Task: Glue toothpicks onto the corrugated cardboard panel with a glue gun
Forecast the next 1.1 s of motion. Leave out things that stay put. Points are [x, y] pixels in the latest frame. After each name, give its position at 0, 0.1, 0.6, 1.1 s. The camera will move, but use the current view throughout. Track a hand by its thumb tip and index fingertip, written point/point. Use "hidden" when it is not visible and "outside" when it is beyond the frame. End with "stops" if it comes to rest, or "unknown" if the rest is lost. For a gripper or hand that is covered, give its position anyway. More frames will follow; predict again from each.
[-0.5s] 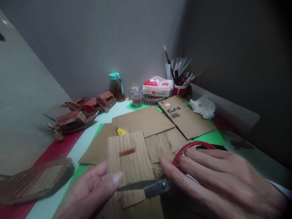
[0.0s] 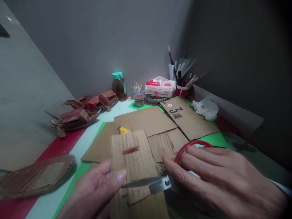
right hand: [186, 176]/[166, 164] [188, 175]/[167, 164] [186, 175]/[165, 163] [188, 168]/[165, 159]

